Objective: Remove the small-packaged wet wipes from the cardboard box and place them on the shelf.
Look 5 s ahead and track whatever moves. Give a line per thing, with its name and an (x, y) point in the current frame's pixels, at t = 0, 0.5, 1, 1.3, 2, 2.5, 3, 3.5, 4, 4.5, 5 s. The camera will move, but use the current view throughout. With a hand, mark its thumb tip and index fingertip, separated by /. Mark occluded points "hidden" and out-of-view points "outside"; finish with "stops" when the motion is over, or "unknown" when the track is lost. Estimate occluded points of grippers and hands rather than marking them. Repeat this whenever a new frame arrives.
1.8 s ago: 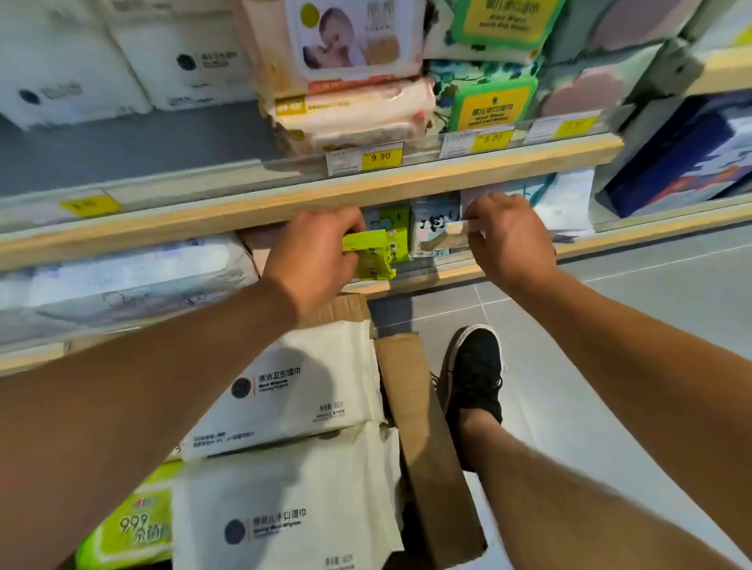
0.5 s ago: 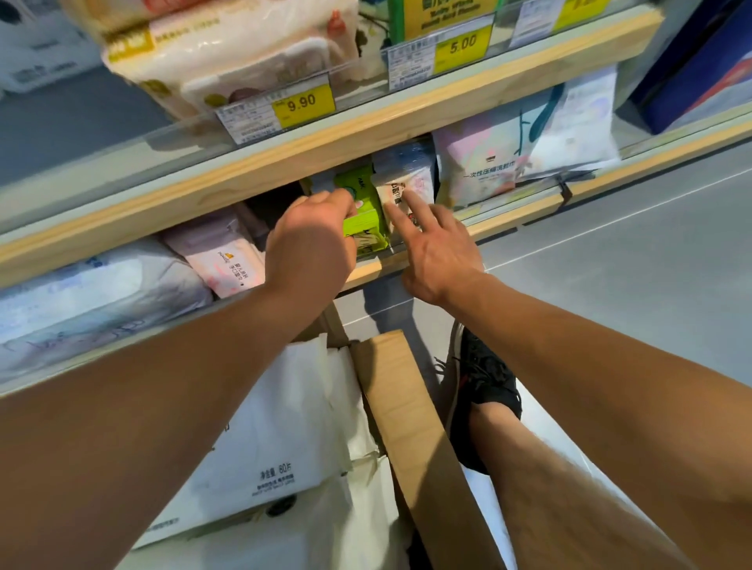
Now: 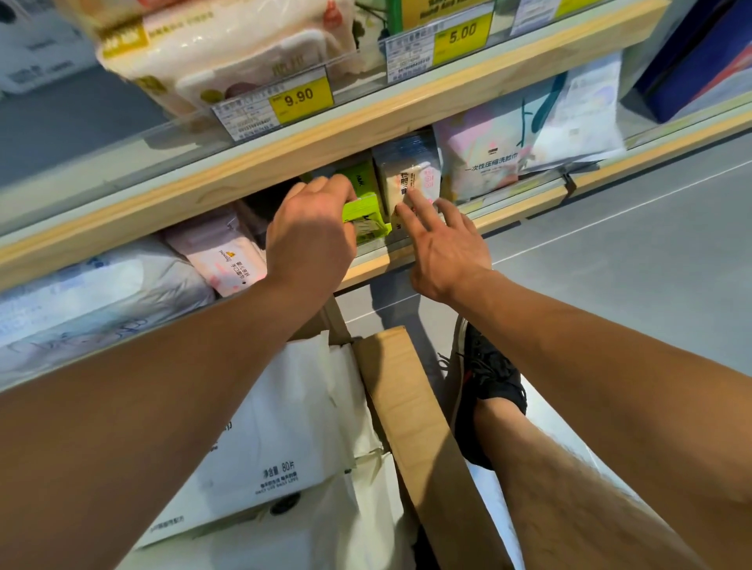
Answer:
small green wet wipe packet: (364, 220) (369, 214) (366, 213) (352, 203) stops
small white and pink cartoon wipe packet: hidden hidden hidden hidden outside (12, 523) (47, 506) outside outside (165, 349) (308, 253)
small white cartoon wipe packet: hidden hidden hidden hidden hidden (62, 501) (103, 487) (9, 548) outside (424, 216) (413, 198)
left hand: (343, 220)/(346, 202) (350, 205)/(351, 184) (370, 232)/(362, 174) (309, 283)/(296, 213) outside outside (34, 533)/(1, 464) outside outside (127, 324)/(120, 298) (282, 240)/(289, 228)
right hand: (414, 267)/(401, 195) (422, 267)/(415, 201) (416, 269)/(406, 200) (396, 287)/(384, 230) outside (71, 523)/(40, 449) (114, 503)/(70, 434) (5, 524)/outside outside (475, 196)/(446, 175) (434, 174)/(421, 172)

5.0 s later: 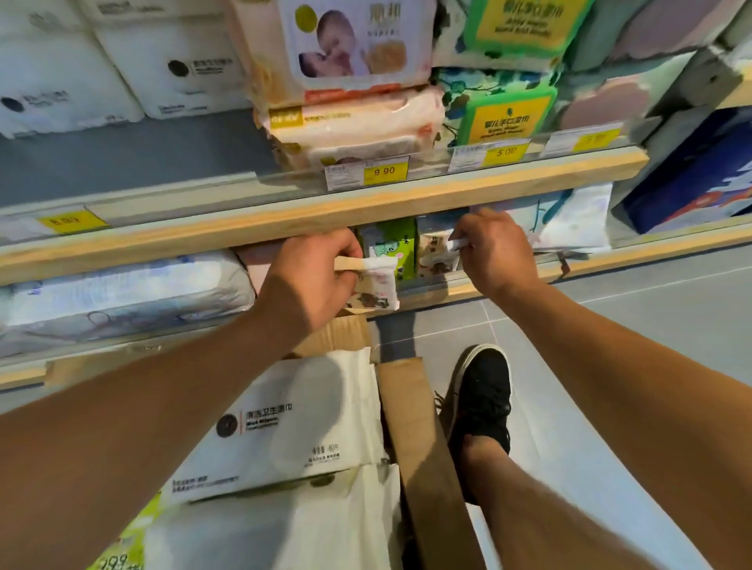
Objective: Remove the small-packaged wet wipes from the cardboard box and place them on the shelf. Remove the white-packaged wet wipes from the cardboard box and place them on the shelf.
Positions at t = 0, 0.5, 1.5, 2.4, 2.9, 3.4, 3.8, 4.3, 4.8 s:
small white and pink cartoon wipe packet: (371, 284) (392, 269) (407, 263) (393, 277) stops
large white baby wipes pack: (276, 529) (276, 529) (276, 529) (276, 529) (276, 529) outside (296, 559) (298, 530) (302, 531)
left hand: (352, 271)/(360, 263) (374, 265)/(375, 261) (398, 269)/(395, 251) (162, 561)/(166, 474) outside/(189, 501) outside outside/(174, 540) (176, 550)/(165, 448) (266, 493)/(253, 401)
right hand: (467, 242)/(457, 238) (445, 261)/(434, 250) (443, 282)/(456, 238) outside/(266, 475) outside/(258, 512) outside/(249, 524) outside/(217, 566) outside/(253, 520) outside/(264, 513)

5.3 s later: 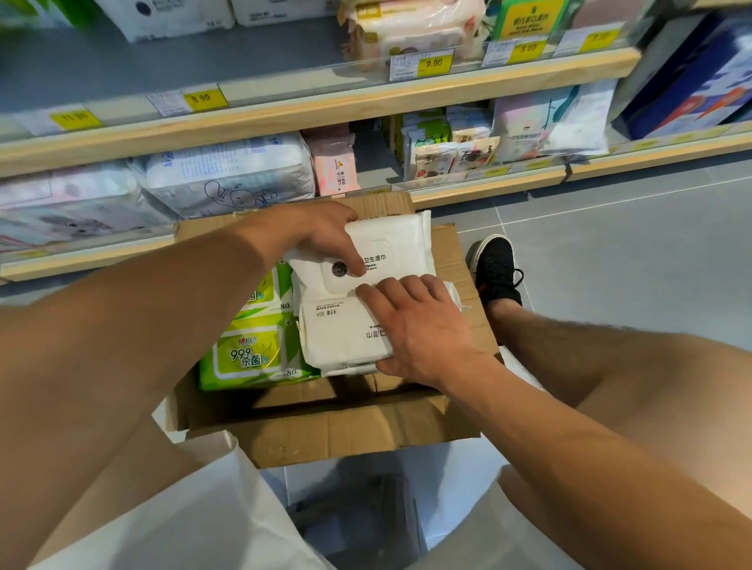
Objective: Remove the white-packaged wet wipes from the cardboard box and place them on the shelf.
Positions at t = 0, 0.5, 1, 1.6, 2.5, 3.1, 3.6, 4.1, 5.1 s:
large white baby wipes pack: (376, 327) (375, 316) (346, 242) outside (267, 5) outside outside outside (277, 28)
large white wet wipes pack: (364, 256) (339, 239) (140, 207) (83, 105) (127, 92) outside (156, 14) outside (155, 38)
left hand: (369, 276)/(362, 241) (338, 281)/(326, 217) (152, 242)/(84, 188) (98, 138)/(19, 90) (144, 125)/(75, 64) (119, 40)/outside (162, 37)/outside (192, 52)/outside (324, 337)/(314, 278)
right hand: (378, 361)/(363, 286) (369, 351)/(357, 273) (311, 270)/(351, 203) (189, 16)/outside (272, 30)/outside (252, 28)/outside (287, 50)/outside (253, 65)/outside (373, 343)/(372, 287)

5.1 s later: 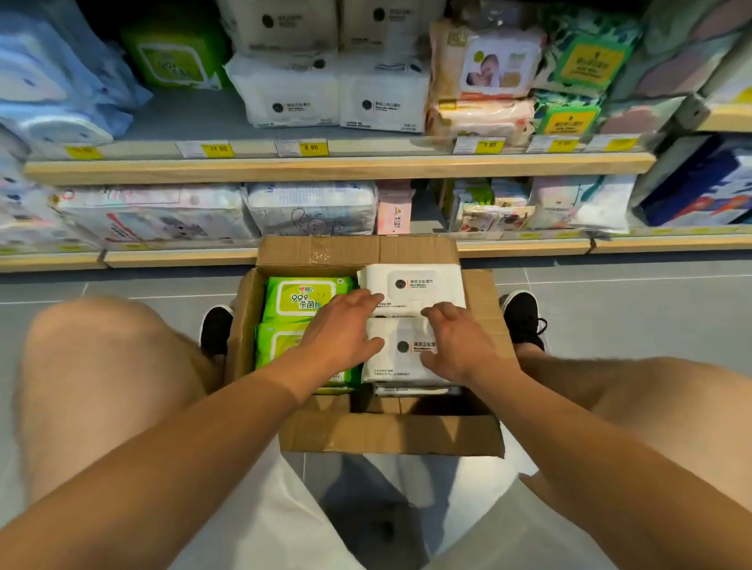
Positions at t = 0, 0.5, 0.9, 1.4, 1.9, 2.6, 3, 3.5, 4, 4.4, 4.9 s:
large white wet wipes pack: (408, 349) (408, 349) (416, 371) (418, 376) (430, 350) (427, 362) (430, 355) (420, 275) (402, 131) (368, 61) (389, 40)
large white wet wipes pack: (412, 288) (412, 288) (412, 288) (412, 288) (412, 288) (413, 305) (402, 290) (307, 203) (245, 145) (246, 115) (253, 85)
left hand: (381, 338)/(380, 289) (388, 366)/(385, 298) (386, 383)/(389, 328) (381, 385)/(387, 351) (391, 298)/(389, 258) (403, 320)/(405, 282) (392, 313)/(394, 263) (304, 237)/(284, 174) (248, 181)/(213, 120) (249, 145)/(214, 85) (259, 119)/(223, 55)
right hand: (421, 351)/(424, 306) (433, 355)/(433, 310) (433, 371)/(431, 329) (402, 394)/(407, 346) (424, 369)/(419, 312) (429, 383)/(419, 328) (421, 372)/(420, 315) (390, 294)/(419, 240) (365, 153)/(394, 80) (343, 84)/(348, 13) (373, 54)/outside

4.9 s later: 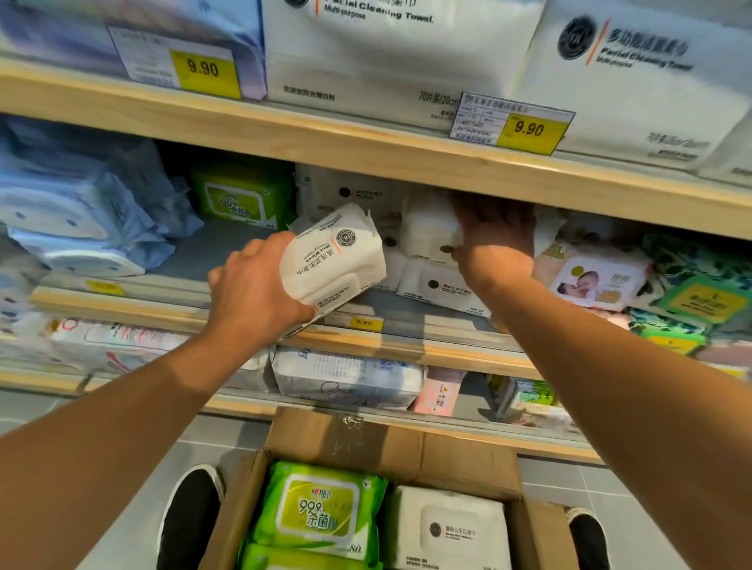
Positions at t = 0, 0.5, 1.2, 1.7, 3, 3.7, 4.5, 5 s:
large white wet wipes pack: (320, 268) (346, 217) (343, 212) (343, 208) hidden hidden hidden hidden
large white baby wipes pack: (452, 532) (452, 532) (452, 532) (452, 532) (452, 532) (452, 532) (455, 539) outside
left hand: (319, 311)/(295, 239) (344, 244)/(322, 231) (351, 210)/(377, 166) (373, 239)/(370, 191) outside outside outside/(435, 494) outside/(457, 526)
right hand: (456, 249)/(455, 184) (476, 254)/(471, 196) (455, 279)/(463, 268) (439, 290)/(451, 240) outside outside outside outside

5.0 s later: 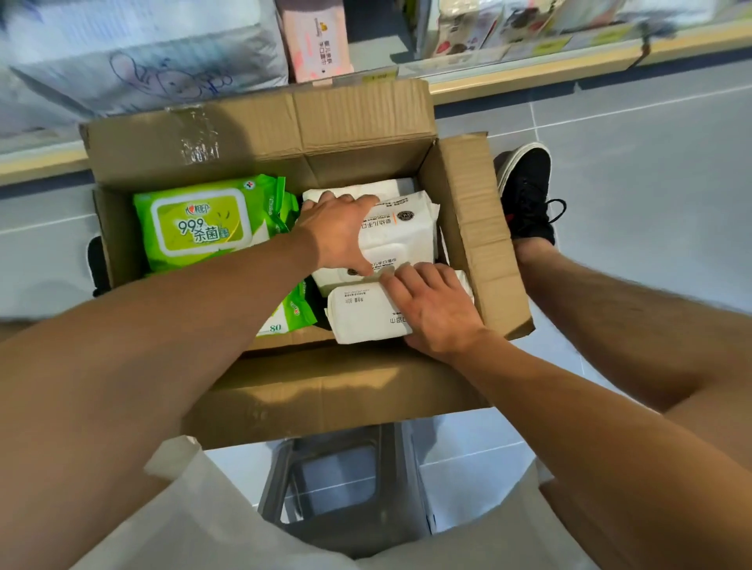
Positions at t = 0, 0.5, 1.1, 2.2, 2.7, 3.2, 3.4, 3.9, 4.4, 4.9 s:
large white baby wipes pack: (396, 307) (397, 296) (284, 73) outside outside outside outside outside outside outside
large white baby wipes pack: (374, 237) (311, 174) outside outside outside outside outside outside outside outside
left hand: (370, 273)/(372, 197) (320, 232)/(304, 104) outside outside outside outside outside outside outside (238, 193)/(202, 101)
right hand: (416, 337)/(393, 276) (398, 333)/(395, 254) (284, 159)/outside outside outside outside outside outside outside (303, 195)/(285, 83)

